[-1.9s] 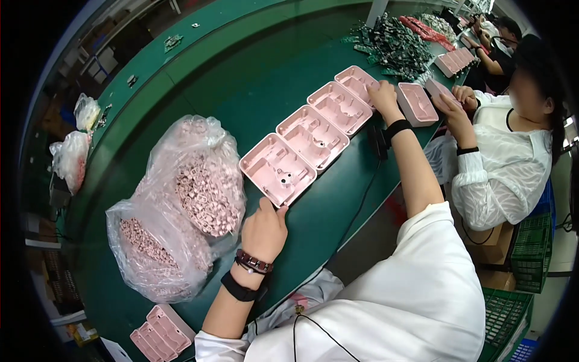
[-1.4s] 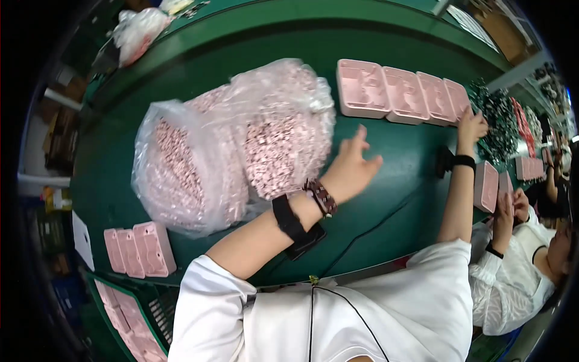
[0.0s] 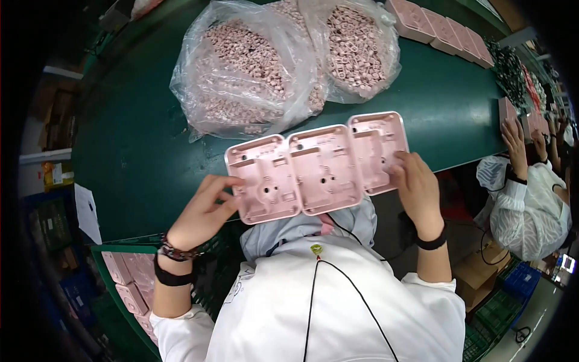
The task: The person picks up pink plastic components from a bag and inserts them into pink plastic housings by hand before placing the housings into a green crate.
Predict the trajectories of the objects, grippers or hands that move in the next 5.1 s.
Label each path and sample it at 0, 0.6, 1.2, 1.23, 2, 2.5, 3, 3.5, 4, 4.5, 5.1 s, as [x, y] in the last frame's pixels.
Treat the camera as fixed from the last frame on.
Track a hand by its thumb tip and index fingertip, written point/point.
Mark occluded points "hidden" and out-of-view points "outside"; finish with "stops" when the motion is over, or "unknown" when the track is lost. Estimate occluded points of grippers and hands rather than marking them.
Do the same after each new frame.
pink plastic housing: [379, 152] [400, 139] stops
pink plastic housing: [324, 169] [350, 143] stops
pink plastic housing: [262, 179] [288, 151] stops
small pink plastic button: hidden hidden hidden hidden [364, 31] [373, 68] [383, 133] [401, 178] [403, 107] hidden hidden
left hand: [238, 201]/[241, 182] [249, 154]/[246, 152] [226, 146]/[228, 147] [226, 146]/[228, 147] [231, 124]/[234, 119] [335, 104]/[356, 131] [347, 140]/[356, 148] [393, 185]/[393, 182] [359, 172]/[386, 146] [349, 175]/[379, 153] [354, 174]/[382, 151]
right hand: [398, 168]/[400, 155] [380, 52]/[376, 42] [362, 37]/[350, 27] [361, 37]/[350, 28] [361, 36]/[362, 27] [345, 133]/[350, 119] [364, 154]/[364, 122] [395, 199]/[404, 173] [415, 107]/[415, 100] [395, 121]/[392, 117] [394, 120]/[389, 118]

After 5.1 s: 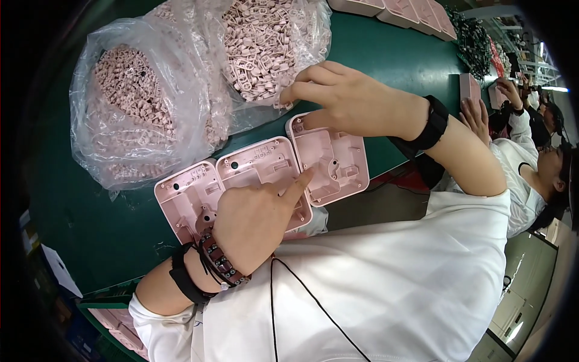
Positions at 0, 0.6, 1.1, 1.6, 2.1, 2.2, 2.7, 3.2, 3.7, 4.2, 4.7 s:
small pink plastic button: hidden hidden [208, 198] [215, 208] hidden hidden hidden hidden hidden hidden hidden
small pink plastic button: hidden hidden hidden hidden hidden hidden hidden [199, 225] [181, 256] [181, 246] [169, 232]
left hand: [278, 206]/[308, 172] [287, 214]/[293, 167] [177, 165]/[223, 180] [215, 213]/[233, 208] [237, 229]/[234, 200] [233, 229]/[235, 200] [232, 224]/[241, 197] [207, 234]/[201, 203] [175, 254]/[197, 244] [164, 237]/[192, 240] [169, 231]/[183, 218]
right hand: [322, 126]/[315, 124] [332, 125]/[320, 123] [236, 227]/[224, 211] [226, 216]/[227, 197] [264, 171]/[255, 161] [256, 163]/[250, 155] [258, 168]/[253, 160] [220, 228]/[191, 217] [188, 262]/[163, 250] [194, 253]/[185, 237] [191, 245]/[173, 231]

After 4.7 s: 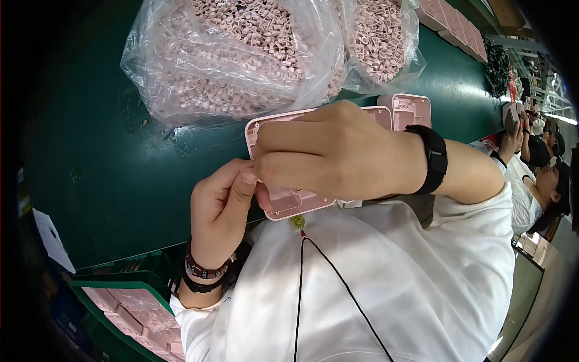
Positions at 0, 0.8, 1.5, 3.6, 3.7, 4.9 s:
left hand: [257, 173]/[268, 163] [267, 177]/[239, 134] [95, 244]/[137, 181] [439, 206]/[442, 158] [437, 215]/[438, 168] outside
right hand: [289, 192]/[275, 170] [289, 133]/[289, 131] [457, 133]/[453, 121] unknown

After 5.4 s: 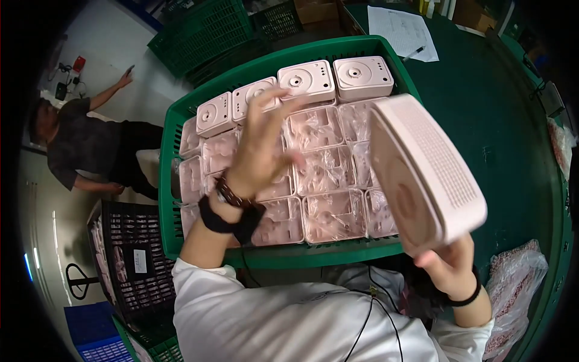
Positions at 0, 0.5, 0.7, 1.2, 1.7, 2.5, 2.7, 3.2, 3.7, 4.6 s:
pink plastic housing: [425, 174] [499, 272] [487, 290] [471, 288] [460, 338] [457, 349] outside stops
pink plastic housing: [214, 114] [218, 112] [212, 101] [502, 275] [481, 321] [476, 335] [474, 340] [471, 348] stops
pink plastic housing: [254, 98] [254, 98] [254, 98] [254, 98] [254, 98] [254, 98] [266, 89] [446, 186] [475, 295] [484, 297]
pink plastic housing: [306, 81] [306, 81] [306, 81] [306, 81] [306, 81] [306, 81] [306, 81] [306, 81] [320, 60] [492, 148]
left hand: [301, 152]/[287, 89] [226, 131]/[220, 88] [220, 116]/[205, 79] [500, 230]/[496, 235] [490, 301]/[494, 289] [266, 81]/[267, 47] [267, 107]/[264, 66] [444, 217]/[467, 229] [335, 75]/[338, 35] [488, 151]/[501, 116]
right hand: [410, 268]/[422, 215] [475, 315]/[483, 303] [470, 326]/[479, 318] [473, 336]/[484, 327] [455, 358]/[465, 353] [476, 359]/[485, 350] [481, 327]/[487, 316] [458, 273]/[507, 228] [450, 323]/[473, 310] [471, 319]/[480, 305]

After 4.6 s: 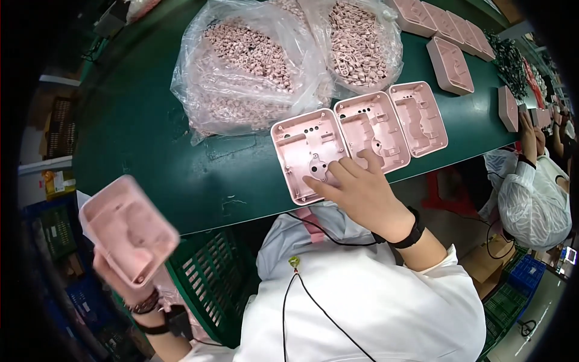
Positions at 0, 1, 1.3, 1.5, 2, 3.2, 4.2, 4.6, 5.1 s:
pink plastic housing: [419, 119] [419, 119] [419, 119] [419, 119] [419, 119] [404, 121] stops
pink plastic housing: [373, 133] [373, 133] [373, 133] [373, 133] [373, 133] [355, 134] stops
pink plastic housing: [312, 156] [355, 167] [355, 167] [355, 167] [355, 167] [296, 150] [301, 151] stops
pink plastic housing: [129, 230] [273, 189] [259, 196] [255, 187] [262, 159] [239, 159] stops
pink plastic housing: hidden hidden [119, 267] [116, 261] [118, 208] [189, 173] [192, 168] stops
left hand: [130, 251]/[100, 242] [117, 256]/[107, 250] [131, 270]/[110, 269] [132, 264]/[109, 258] [88, 226]/[100, 200] [178, 182]/[165, 164] [274, 30]/[262, 21] [267, 13]/[255, 19] [214, 19]/[244, 43]
right hand: [337, 187]/[313, 181] [289, 228]/[280, 216] [278, 234]/[263, 220] [275, 231]/[263, 219] [286, 213]/[276, 209] [423, 142]/[424, 127] [438, 141]/[436, 137] [429, 161]/[430, 155] [342, 126]/[340, 91]

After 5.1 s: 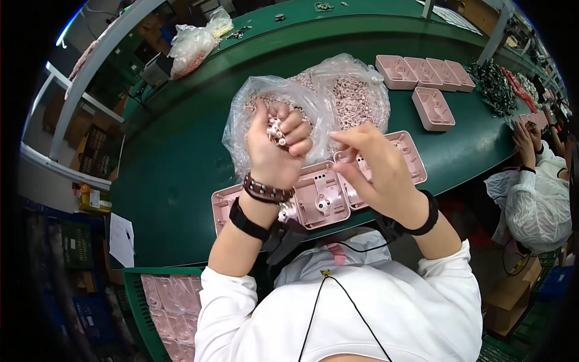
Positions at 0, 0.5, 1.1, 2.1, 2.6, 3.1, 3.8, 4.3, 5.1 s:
handful of small pink plastic parts: [276, 130] [300, 151] [301, 160] [303, 175] [212, 208] [257, 192] [308, 199] hidden hidden
small pink plastic button strip: hidden [306, 156] [313, 137] hidden hidden hidden hidden hidden hidden
small pink plastic button strip: hidden hidden hidden hidden hidden hidden [313, 183] [326, 197] hidden
left hand: [255, 99]/[277, 117] [290, 127]/[309, 137] [293, 127]/[312, 144] [318, 163]/[314, 181] [200, 182]/[211, 196] [239, 170]/[259, 187] [304, 166]/[323, 185] [325, 204]/[325, 202] [245, 191]/[253, 195]
right hand: [339, 165]/[334, 143] [311, 159]/[305, 148] [317, 144]/[316, 129] [405, 153]/[405, 147] [400, 146]/[402, 145] [405, 149]/[396, 141] [317, 188]/[317, 177] [335, 194]/[331, 187] [367, 164]/[366, 162]

